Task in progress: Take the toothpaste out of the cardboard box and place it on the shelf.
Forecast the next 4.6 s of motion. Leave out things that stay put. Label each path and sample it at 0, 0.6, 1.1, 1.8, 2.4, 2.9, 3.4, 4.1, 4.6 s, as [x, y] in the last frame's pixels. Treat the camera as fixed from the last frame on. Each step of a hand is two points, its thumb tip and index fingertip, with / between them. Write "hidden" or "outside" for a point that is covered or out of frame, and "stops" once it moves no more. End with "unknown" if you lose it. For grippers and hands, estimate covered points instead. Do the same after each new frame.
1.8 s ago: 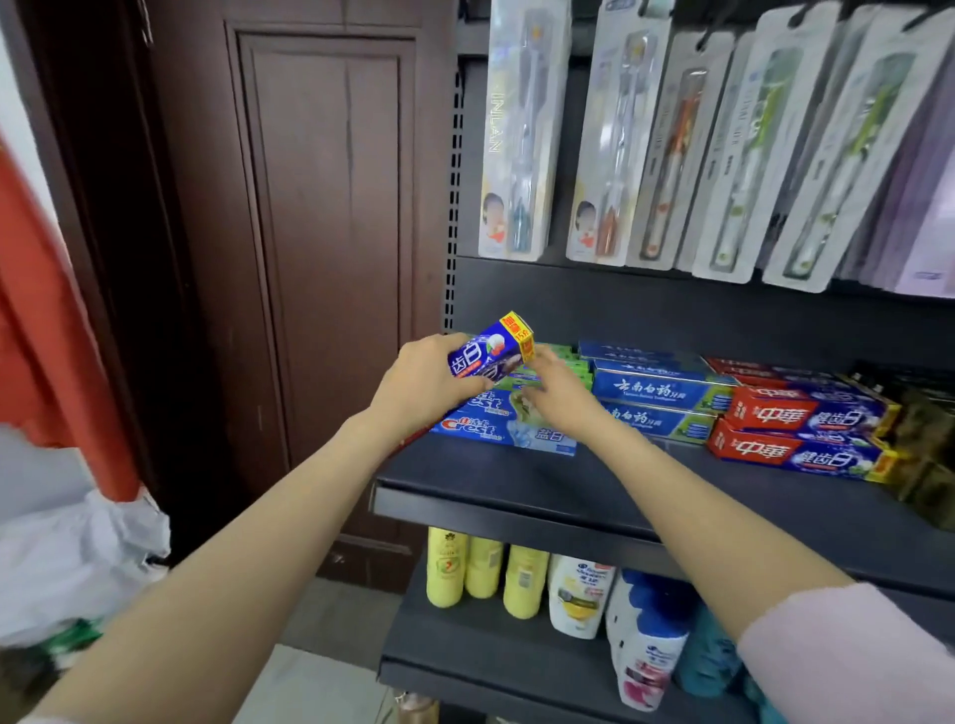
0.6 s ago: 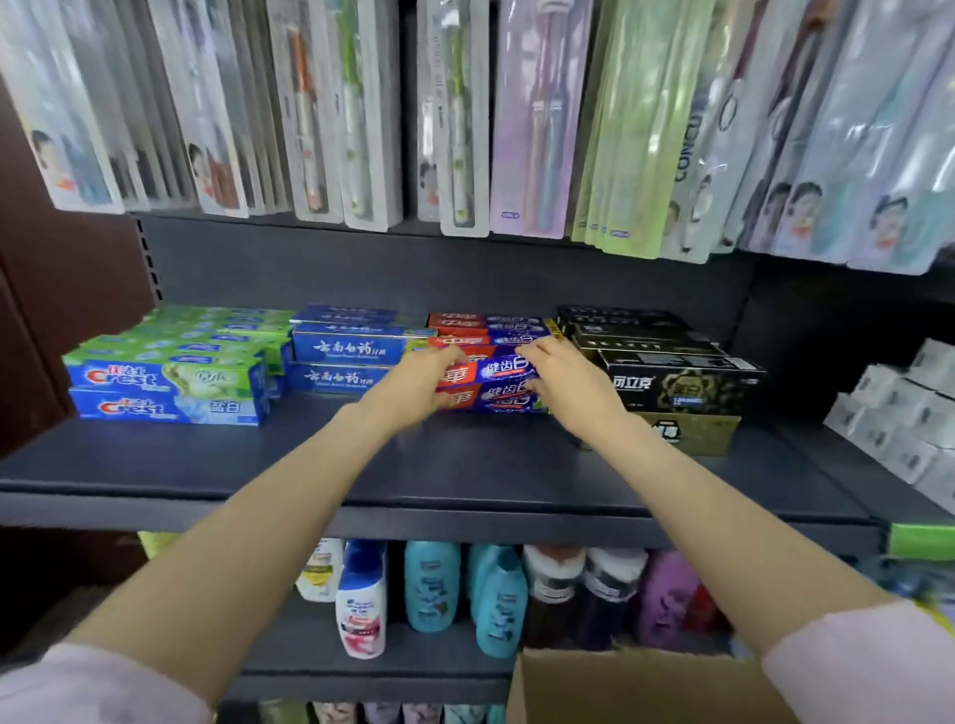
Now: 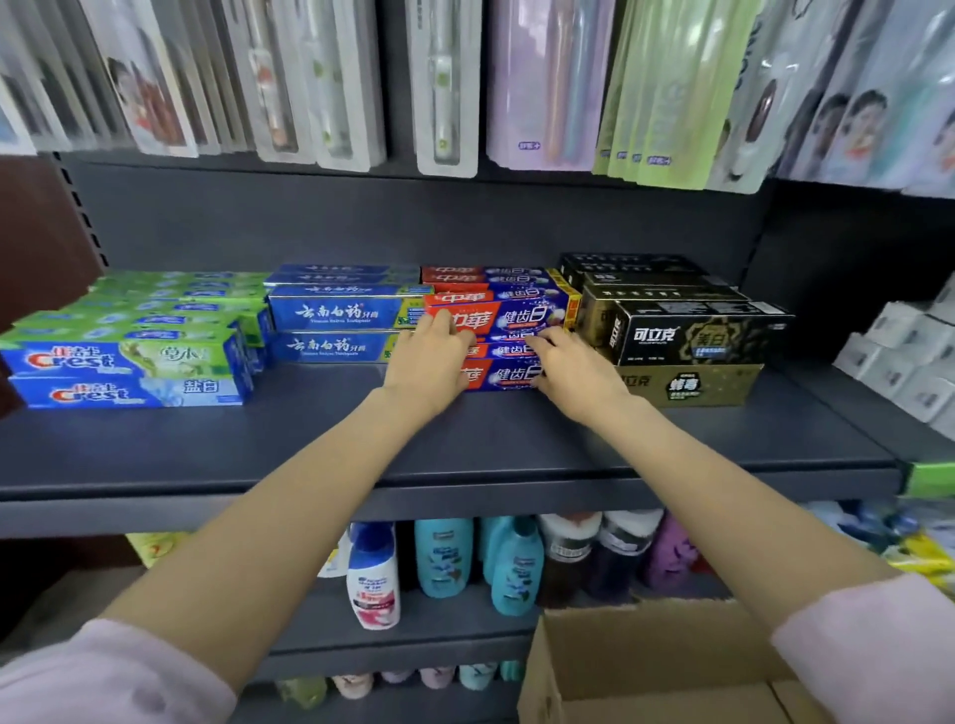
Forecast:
black and gold toothpaste box: hidden outside outside outside [806, 699] [829, 555] [754, 398] [767, 411] [694, 411]
left hand: [469, 367]/[468, 326] [692, 491]/[675, 488] outside outside outside/[756, 690] [817, 593]/[734, 525] [649, 386]/[613, 286] [615, 384]/[609, 343] [272, 319]/[272, 296]
right hand: [532, 376]/[529, 328] [711, 493]/[705, 499] outside outside [805, 629]/[791, 607] [821, 536]/[833, 465] [725, 368]/[698, 320] [668, 387]/[648, 348] [301, 367]/[306, 303]

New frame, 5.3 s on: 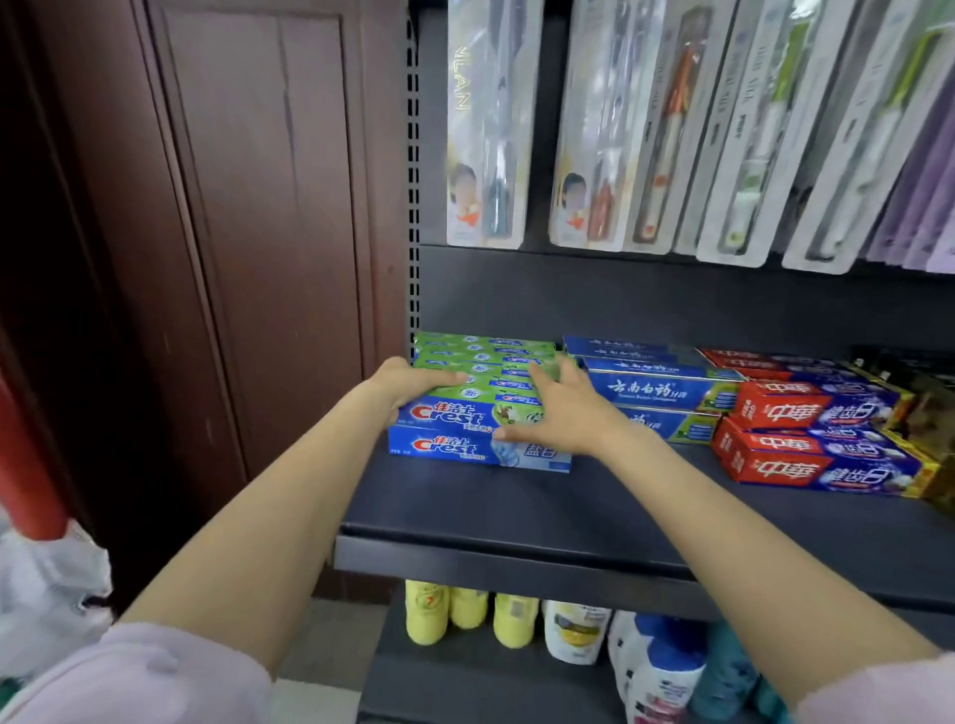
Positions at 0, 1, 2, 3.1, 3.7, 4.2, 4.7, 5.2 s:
left hand: [471, 383]/[434, 386] [423, 331]/[443, 352] [416, 354]/[436, 354] [462, 422]/[471, 357] [466, 434]/[478, 359] [502, 364]/[512, 348] [552, 368]/[553, 351] [584, 353]/[583, 341]
right hand: [491, 434]/[532, 359] [460, 355]/[488, 342] [458, 366]/[481, 352] [506, 458]/[523, 370] [524, 454]/[521, 358] [605, 365]/[618, 335] [608, 386]/[623, 352] [607, 349]/[621, 344]

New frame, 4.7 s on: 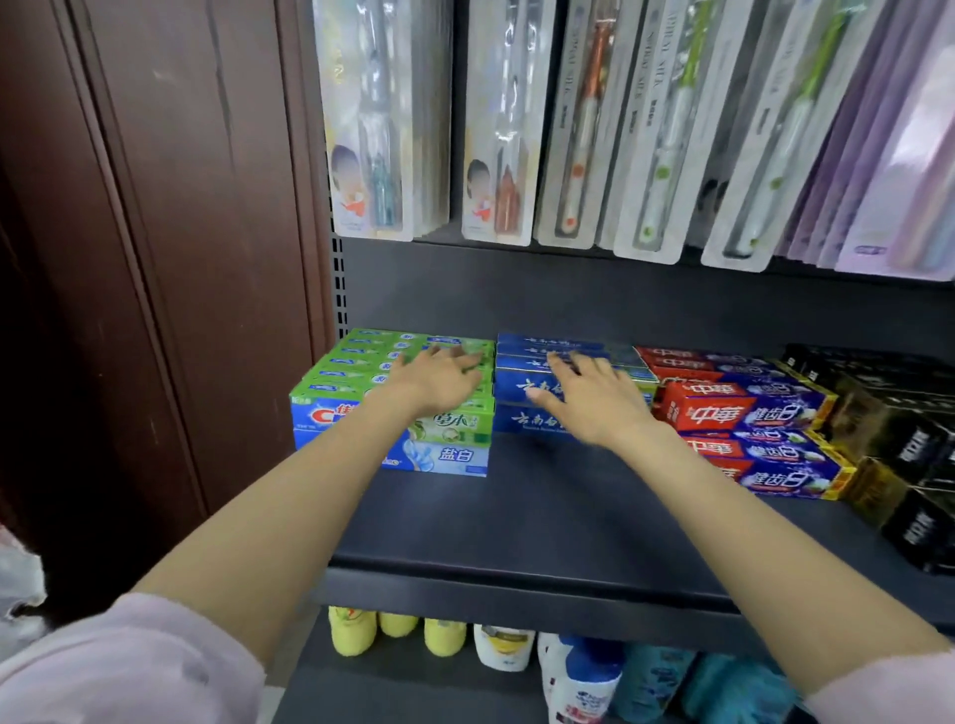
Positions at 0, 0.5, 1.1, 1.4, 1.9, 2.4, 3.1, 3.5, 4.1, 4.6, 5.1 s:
red and blue toothpaste box: [768, 472] [768, 472] [768, 472] [768, 472] [768, 472] [737, 470] [730, 468] [727, 471] [708, 462] stops
left hand: [476, 367]/[482, 348] [512, 351]/[515, 337] [535, 391]/[541, 342] [604, 379]/[607, 338] [631, 398]/[643, 354] [690, 461]/[681, 361] [691, 458]/[668, 362] [709, 439]/[698, 375] [949, 407]/[876, 404] outside/[921, 420] [903, 365]/[863, 361]
right hand: [531, 386]/[553, 350] [536, 346]/[556, 341] [577, 412]/[586, 337] [700, 422]/[685, 378] [689, 401]/[689, 348] [722, 480]/[718, 364] [722, 477]/[720, 411] [759, 460]/[758, 403] outside outside outside

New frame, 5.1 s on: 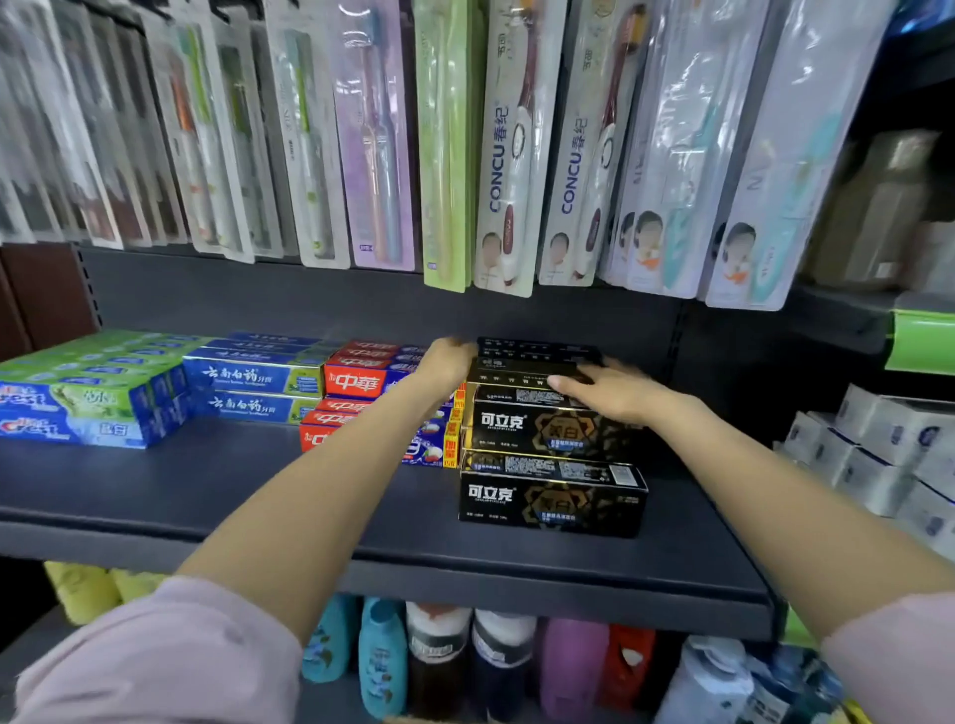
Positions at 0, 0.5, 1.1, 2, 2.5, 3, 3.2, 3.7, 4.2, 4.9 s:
left hand: [475, 347]/[474, 346] [490, 370]/[488, 359] [476, 374]/[489, 357] [489, 359]/[478, 359] [492, 368]/[483, 353] [505, 484]/[504, 365] [515, 491]/[461, 357] [505, 487]/[481, 428] [511, 478]/[476, 408] [507, 542]/[504, 535]
right hand: [546, 376]/[577, 364] [538, 374]/[569, 358] [555, 366]/[579, 362] [552, 382]/[567, 364] [534, 381]/[544, 362] [547, 495]/[558, 371] [551, 495]/[630, 367] [551, 489]/[639, 409] [551, 483]/[634, 388] [563, 563]/[559, 538]

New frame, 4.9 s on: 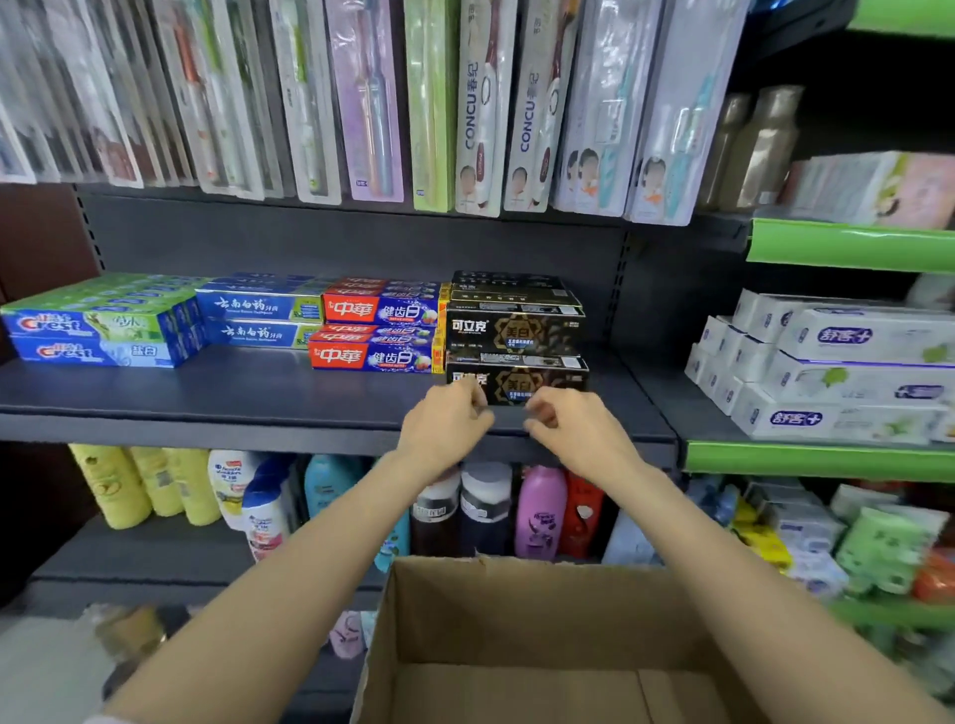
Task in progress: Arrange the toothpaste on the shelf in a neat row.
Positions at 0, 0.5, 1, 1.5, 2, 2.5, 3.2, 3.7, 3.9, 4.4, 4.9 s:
open brown cardboard box: [560, 649] [560, 649] [586, 723] outside outside outside hidden hidden hidden hidden hidden
left hand: [485, 411]/[482, 408] [426, 680]/[432, 697] outside outside unknown
right hand: [526, 419]/[523, 406] outside outside outside unknown

